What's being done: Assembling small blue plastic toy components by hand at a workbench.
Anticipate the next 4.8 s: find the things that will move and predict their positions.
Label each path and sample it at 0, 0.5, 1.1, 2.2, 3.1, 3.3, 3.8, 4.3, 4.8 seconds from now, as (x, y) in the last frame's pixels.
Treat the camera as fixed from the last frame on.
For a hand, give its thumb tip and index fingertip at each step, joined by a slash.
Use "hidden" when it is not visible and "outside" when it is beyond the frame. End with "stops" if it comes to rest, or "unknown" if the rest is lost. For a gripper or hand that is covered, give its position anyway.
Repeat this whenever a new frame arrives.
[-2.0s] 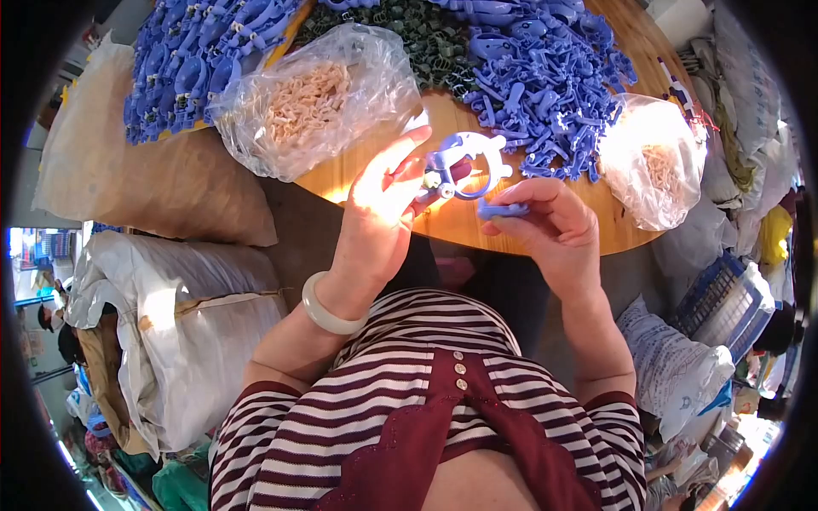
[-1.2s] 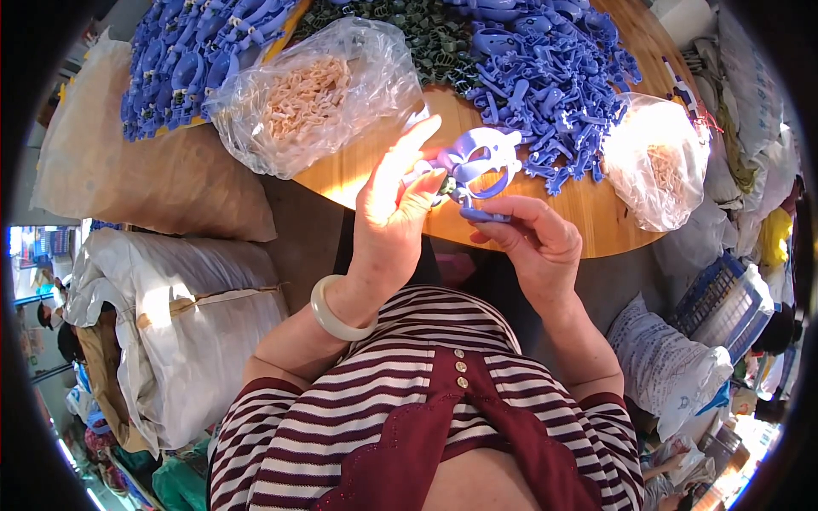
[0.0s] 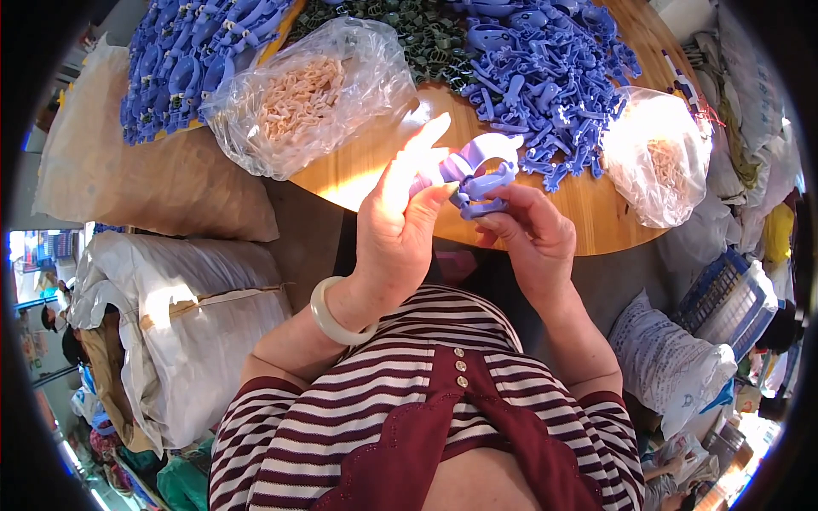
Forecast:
blue ring-shaped toy body: (478, 169) (483, 171) (498, 181) hidden hidden hidden hidden hidden hidden
small blue toy arm: (483, 208) (483, 211) (499, 216) hidden hidden hidden hidden hidden hidden
blue ring-shaped toy body: hidden hidden hidden outside outside outside outside (483, 195) (450, 181)
left hand: (443, 182)/(438, 124) (439, 169)/(441, 117) (451, 219)/(454, 150) unknown
right hand: (485, 218)/(488, 195) (503, 194)/(514, 145) (536, 187)/(557, 148) (530, 205)/(526, 193) (527, 207)/(525, 196) (522, 197)/(519, 185) (522, 200)/(520, 190) (515, 182)/(503, 162) (491, 147)/(489, 117)

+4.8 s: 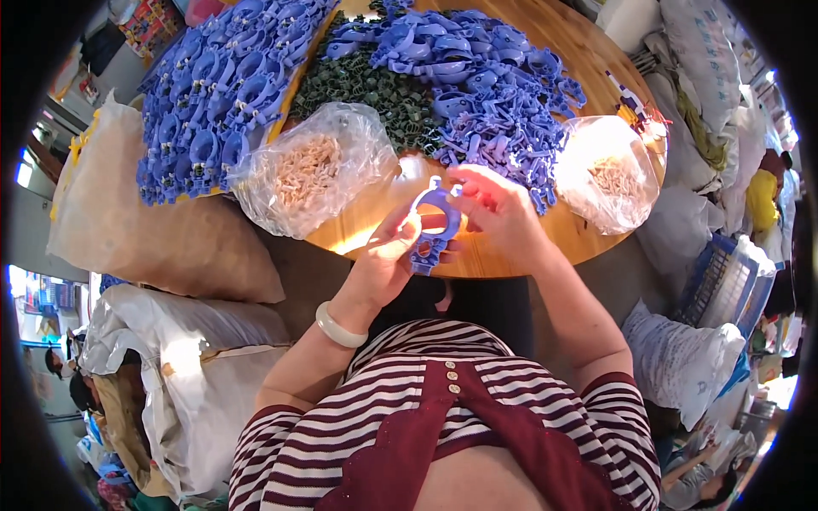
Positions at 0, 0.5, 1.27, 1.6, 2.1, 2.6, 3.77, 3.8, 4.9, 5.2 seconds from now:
blue ring-shaped toy body: (433, 227) (389, 212) (415, 191) (423, 189) (428, 188) (450, 213) (391, 226) (387, 227) (366, 220) (366, 216)
small dark green plastic insert: hidden hidden (439, 210) (428, 221) (434, 219) (458, 238) (400, 251) (396, 253) (377, 243) (378, 240)
left hand: (410, 218)/(430, 197) (358, 206)/(387, 190) (394, 203)/(408, 173) (404, 202)/(420, 170) (411, 203)/(423, 168) (419, 213)/(439, 187) (382, 224)/(387, 186) (374, 231)/(382, 190) (339, 227)/(357, 187) (340, 222)/(360, 185)
right hand: (462, 197)/(458, 173) (438, 166)/(436, 160) (446, 218)/(449, 206) (435, 232)/(440, 219) (442, 233)/(439, 218) (464, 192)/(468, 185) (405, 173)/(393, 166) (392, 165)/(381, 159) (355, 145)/(343, 131) (367, 139)/(357, 135)

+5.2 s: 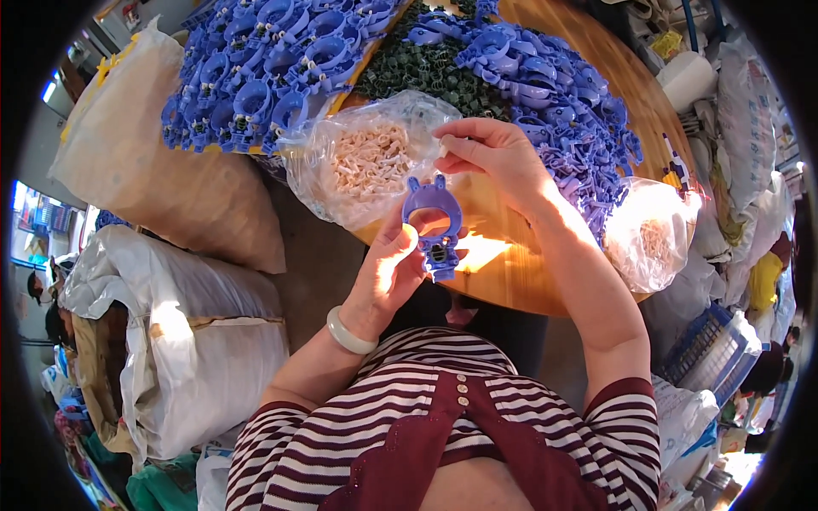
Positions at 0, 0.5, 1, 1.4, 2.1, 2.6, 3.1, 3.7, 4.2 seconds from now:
blue ring-shaped toy body: (433, 226) (446, 224) (463, 237) (467, 242) (468, 237) (467, 238) (465, 242) (462, 232) (463, 235)
small dark green plastic insert: (438, 253) (451, 251) (463, 280) (467, 283) hidden hidden hidden hidden hidden
small beige plastic peg: (441, 148) (470, 213) (453, 260) stops
left hand: (408, 226)/(427, 188) (426, 221)/(444, 184) (446, 239)/(461, 193) (453, 247)/(471, 198) (457, 250)/(462, 191) (457, 258)/(459, 193) (465, 310)/(461, 210) (462, 274)/(447, 192) (464, 285)/(446, 197)
right hand: (450, 143)/(436, 134) (487, 214)/(488, 206) (482, 268)/(475, 264) (484, 274)/(476, 269) (475, 275)/(477, 265) (472, 270)/(475, 262) (467, 273)/(472, 270) (467, 261)/(464, 262) (465, 271)/(467, 268)

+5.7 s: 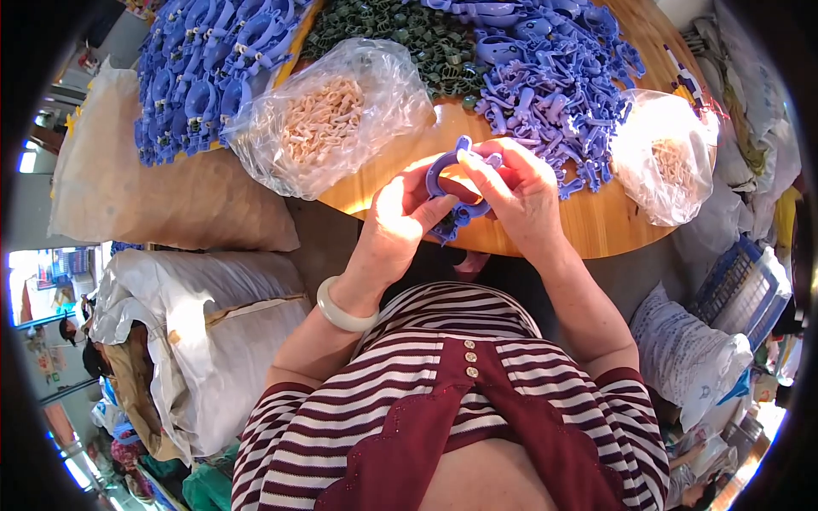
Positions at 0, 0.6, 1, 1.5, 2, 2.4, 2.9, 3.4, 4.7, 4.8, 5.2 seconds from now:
blue ring-shaped toy body: (459, 190) (480, 212) (467, 182) (465, 176) (468, 178) (466, 176) (468, 174) (460, 167) (449, 164) (451, 164) (460, 166)
small dark green plastic insert: (447, 222) (486, 242) (477, 213) hidden hidden hidden (476, 206) (464, 200) (453, 194) (453, 195) (464, 196)
small beige plastic peg: hidden (472, 235) (465, 211) (465, 207) (465, 208) (459, 203) (459, 199) (449, 192) (435, 186) (438, 187) (448, 189)
small beige plastic peg: hidden hidden hidden hidden hidden hidden hidden hidden (627, 175) (608, 168) (536, 165)
left hand: (452, 197)/(454, 162) (442, 180)/(483, 146) (433, 187)/(453, 131) (450, 205)/(454, 126) (450, 205)/(448, 135) (446, 192)/(451, 138) (415, 147)/(476, 151) (409, 141)/(477, 150) (397, 136)/(459, 143) (397, 138)/(457, 141) (408, 138)/(475, 146)
right hand: (469, 165)/(471, 154) (472, 172)/(479, 164) (492, 199)/(499, 187) (479, 213)/(483, 206) (478, 212)/(486, 208) (473, 208)/(480, 204) (654, 149)/(651, 138) (651, 150)/(652, 145) (641, 161)/(628, 152) (616, 157)/(604, 150) (539, 173)/(536, 159)

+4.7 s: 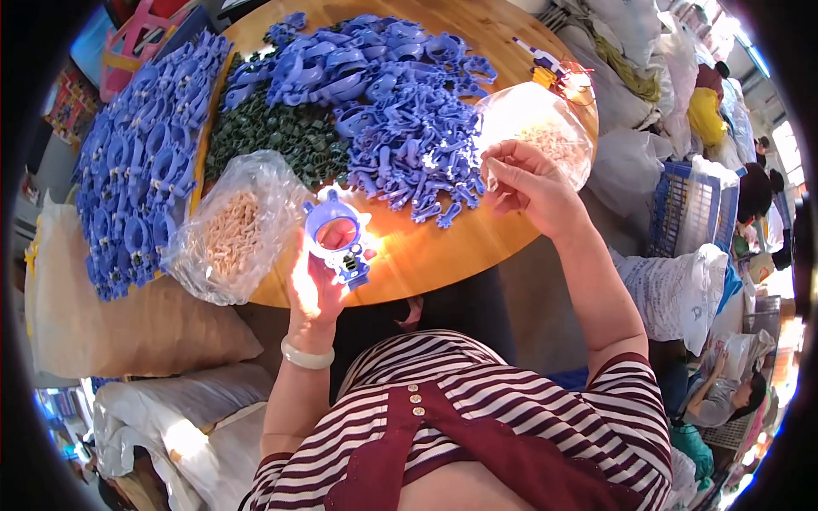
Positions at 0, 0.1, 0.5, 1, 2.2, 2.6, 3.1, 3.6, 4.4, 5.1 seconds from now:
blue ring-shaped toy body: (339, 238) (341, 237) (347, 236) (347, 238) (337, 238) (340, 240) (341, 239) (342, 238) (367, 248) (381, 238)
small dark green plastic insert: (350, 262) (352, 262) (359, 260) (358, 264) (347, 257) (351, 257) (352, 256) (353, 254) (367, 274) (359, 254)
small beige plastic peg: (334, 261) (337, 260) (344, 259) (345, 261) hidden hidden hidden hidden (356, 263) (359, 236)
small beige plastic peg: (491, 179) (472, 182) (406, 210) (373, 234) (364, 243) (366, 244) (368, 243) (367, 246) (379, 263) (370, 260)
left hand: (291, 230)/(340, 218) (292, 231)/(339, 217) (300, 229)/(354, 215) (300, 230)/(353, 215) (314, 259)/(332, 206) (326, 266)/(332, 207) unknown
right hand: (497, 161)/(485, 159) (473, 170)/(464, 168) (410, 215)/(404, 205) (389, 235)/(381, 228) (375, 246)/(374, 239) (376, 249)/(375, 240) (381, 248)/(376, 242) (378, 248)/(374, 240) (371, 211)/(397, 218) (405, 212)/(412, 198)

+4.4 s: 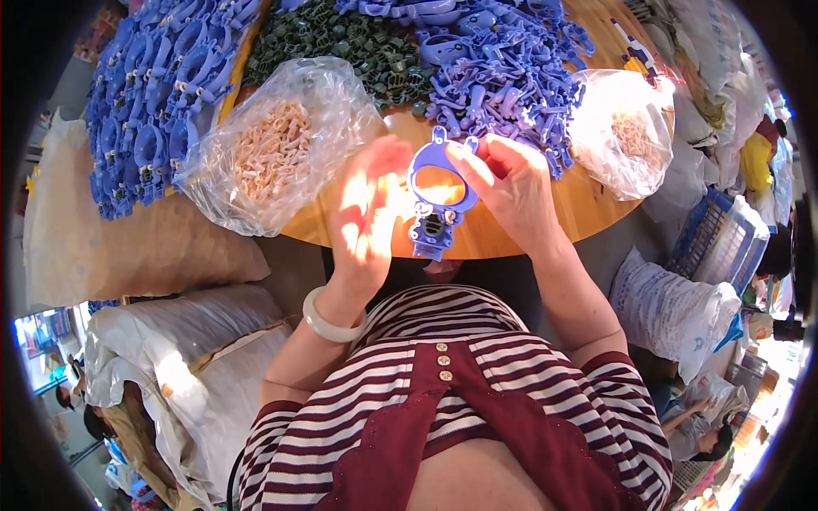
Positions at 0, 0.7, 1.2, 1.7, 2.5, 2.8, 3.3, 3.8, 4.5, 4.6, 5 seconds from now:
blue ring-shaped toy body: (440, 195) (458, 188) (472, 195) (437, 174) (462, 177) (462, 178) stops
small dark green plastic insert: (433, 225) (429, 200) (449, 209) (411, 195) (438, 202) (442, 203) hidden hidden (446, 205) stops
small beige plastic peg: (423, 210) (433, 180) (451, 189) (410, 176) (440, 185) hidden hidden hidden hidden hidden hidden
small beige plastic peg: (450, 216) (441, 209) (466, 217) (428, 200) (456, 207) hidden hidden hidden hidden hidden hidden
small blue toy arm: hidden hidden hidden (565, 158) (478, 194) (460, 202) stops
left hand: (383, 176)/(406, 141) (405, 180)/(420, 149) (436, 191)/(443, 156) (390, 181)/(400, 150) (423, 192)/(419, 147) (432, 194)/(438, 157) (441, 198)/(447, 168) (445, 197)/(450, 170) (436, 201)/(445, 163) (437, 199)/(445, 163) (446, 195)/(450, 167)
right hand: (456, 155)/(481, 170) (492, 166)/(500, 152) (496, 161)/(482, 161) (565, 165)/(568, 153) (495, 206)/(487, 188) (480, 206)/(476, 189) (497, 199)/(480, 196) (493, 196)/(480, 194) (501, 205)/(488, 197) stops

